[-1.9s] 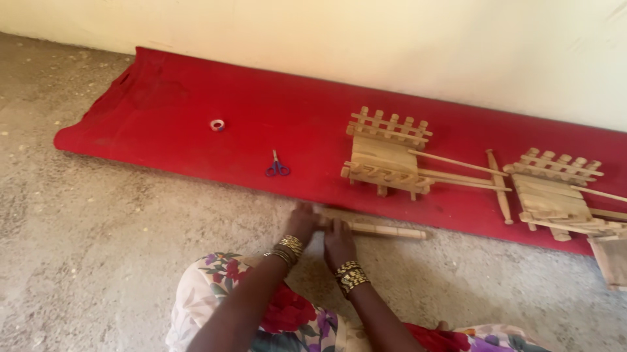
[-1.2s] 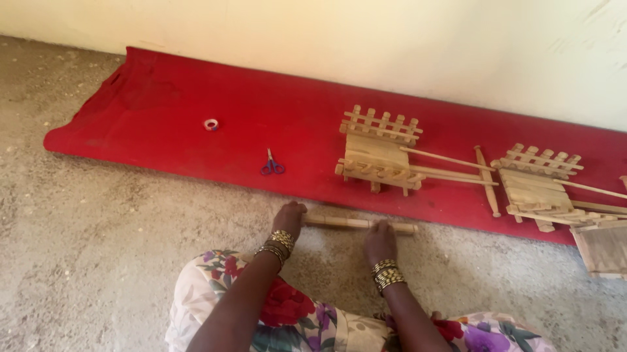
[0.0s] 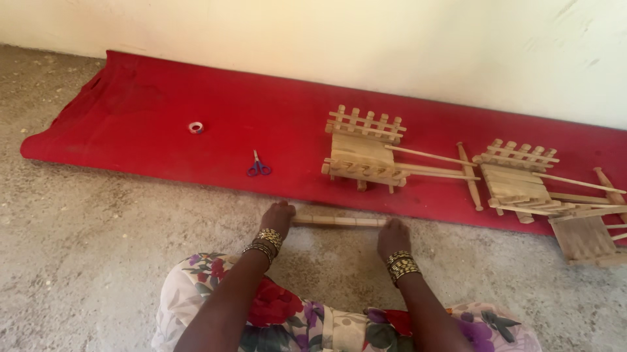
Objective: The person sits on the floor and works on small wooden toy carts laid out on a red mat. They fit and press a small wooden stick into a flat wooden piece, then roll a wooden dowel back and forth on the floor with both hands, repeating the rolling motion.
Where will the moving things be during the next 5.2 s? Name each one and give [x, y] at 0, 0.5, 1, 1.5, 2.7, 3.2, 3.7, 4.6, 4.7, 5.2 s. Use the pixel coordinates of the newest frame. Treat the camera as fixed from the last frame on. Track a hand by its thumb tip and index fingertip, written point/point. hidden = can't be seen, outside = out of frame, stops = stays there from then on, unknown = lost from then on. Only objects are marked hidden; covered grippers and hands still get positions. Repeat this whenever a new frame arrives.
long wooden bar with rounded ends: [343, 221] [340, 222] [343, 223] [345, 223] [349, 230] [348, 230] [349, 230] [344, 234] [343, 234] [352, 229]
left hand: [287, 215]/[291, 214] [284, 215]/[287, 214] [306, 222]/[310, 219] [306, 221]/[309, 213] [309, 223]/[312, 217] [309, 224]/[313, 218] [311, 223]/[315, 219] [291, 220]/[294, 212] [290, 224]/[293, 215] [296, 221]/[299, 216]
right hand: [384, 224]/[387, 222] [369, 232]/[371, 225] [351, 229]/[352, 219] [373, 223]/[377, 218] [387, 232]/[391, 235] [340, 241]/[339, 228] [352, 247]/[346, 229] [355, 237]/[357, 234] [363, 235]/[367, 234] [343, 242]/[341, 225]

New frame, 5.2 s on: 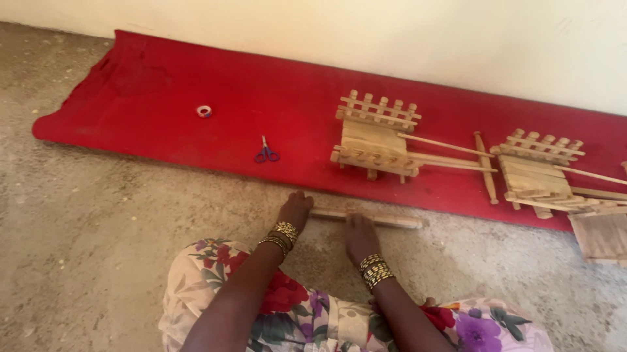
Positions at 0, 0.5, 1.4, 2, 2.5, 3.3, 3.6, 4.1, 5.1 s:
left hand: [304, 208]/[307, 204] [304, 204]/[307, 204] [307, 208]/[306, 206] [310, 211]/[312, 205] [314, 215]/[317, 207] [317, 213]/[320, 207] [315, 214]/[318, 208] [316, 213]/[319, 208] [304, 208]/[310, 201]
right hand: [351, 230]/[349, 214] [373, 223]/[376, 211] [354, 225]/[354, 209] [369, 226]/[368, 212] [351, 242]/[338, 218] [353, 236]/[345, 215] [395, 214]/[396, 218] [347, 240]/[333, 213] [342, 236]/[326, 207]

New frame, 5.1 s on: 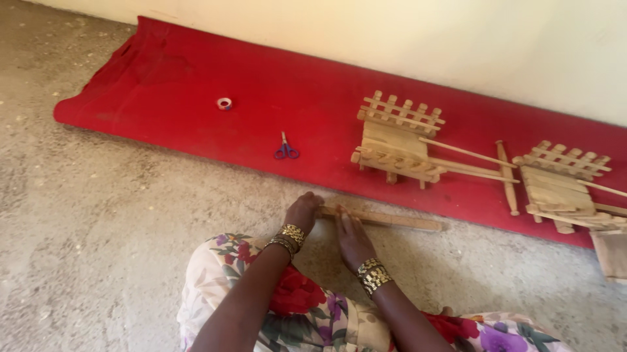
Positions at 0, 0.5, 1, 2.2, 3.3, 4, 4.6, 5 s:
left hand: [315, 207]/[322, 200] [370, 237]/[375, 216] [354, 236]/[367, 211] [345, 223]/[344, 219] [332, 218]/[336, 211] [326, 214]/[327, 211] [322, 217]/[325, 209] [322, 218]/[323, 208]
right hand: [353, 237]/[338, 207] [386, 240]/[387, 216] [410, 222]/[417, 219] [365, 228]/[361, 225] [389, 225]/[387, 224] [338, 222]/[335, 219] [415, 220]/[413, 226] [379, 223]/[375, 220]

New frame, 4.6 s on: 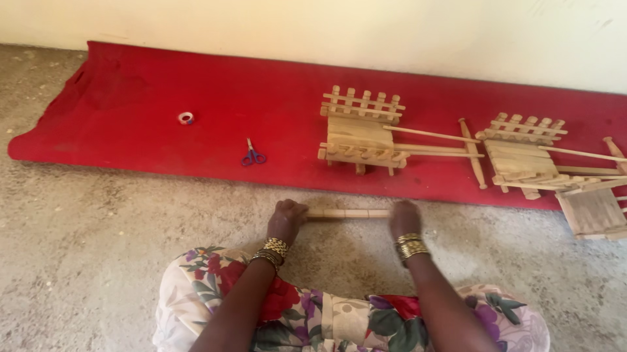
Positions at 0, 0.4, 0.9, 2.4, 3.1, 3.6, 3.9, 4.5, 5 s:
long wooden bar with rounded ends: [350, 213] [351, 214] [354, 215] [361, 223] [360, 222] [350, 219] [357, 220] stops
left hand: [304, 217]/[306, 208] [304, 218]/[303, 208] [317, 217]/[318, 214] [318, 218]/[319, 216] [321, 224]/[319, 215] [312, 224]/[307, 211] [309, 224]/[303, 210] [304, 215]/[306, 209] [311, 217]/[305, 214]
right hand: [396, 207]/[395, 214] [362, 215]/[357, 212] [355, 221]/[355, 218] [345, 239]/[342, 218] [351, 242]/[357, 210] [379, 230]/[397, 202] [344, 243]/[344, 213] [340, 241]/[326, 218] [366, 234]/[367, 224]

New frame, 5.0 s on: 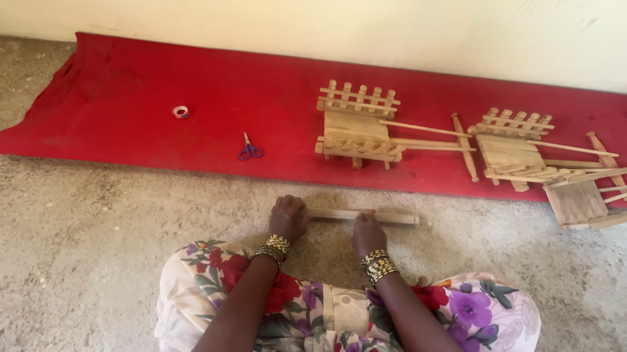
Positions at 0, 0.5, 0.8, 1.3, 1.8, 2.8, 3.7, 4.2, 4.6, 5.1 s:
left hand: [306, 212]/[301, 208] [308, 215]/[310, 209] [311, 217]/[308, 208] [313, 217]/[307, 208] [309, 214]/[306, 207] [318, 227]/[313, 221] [317, 226]/[313, 220] [310, 215]/[310, 208] [308, 211]/[307, 190] [297, 214]/[297, 206]
right hand: [361, 228]/[361, 218] [335, 233]/[332, 221] [363, 230]/[364, 218] [338, 233]/[333, 214] [390, 223]/[395, 216] [361, 218]/[356, 222] [338, 230]/[339, 222] [367, 221]/[368, 220] [315, 226]/[317, 224] [328, 219]/[329, 217]

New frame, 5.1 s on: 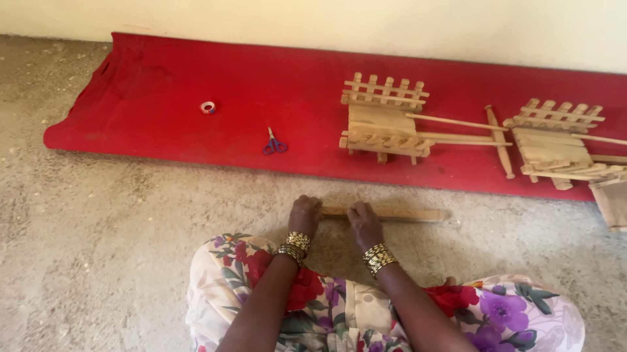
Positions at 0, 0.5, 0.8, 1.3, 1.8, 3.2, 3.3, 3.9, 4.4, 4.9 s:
long wooden bar with rounded ends: [376, 213] [387, 215] [382, 212] [375, 211] [377, 210] [370, 213] [366, 209] stops
left hand: [319, 208]/[320, 200] [323, 211]/[329, 198] [340, 213]/[344, 205] [334, 210]/[336, 203] [328, 206]/[331, 201] [345, 214]/[350, 206] [341, 212]/[346, 202] [349, 210]/[347, 206] [342, 205]/[348, 202] [341, 202]/[347, 199]
right hand: [351, 214]/[352, 213] [330, 216]/[330, 213] [382, 216]/[381, 217] [377, 219]/[377, 216] [428, 209]/[426, 212] [399, 206]/[396, 200] [390, 208]/[386, 200] [366, 219]/[363, 211] [395, 211]/[397, 205] [386, 209]/[387, 205]

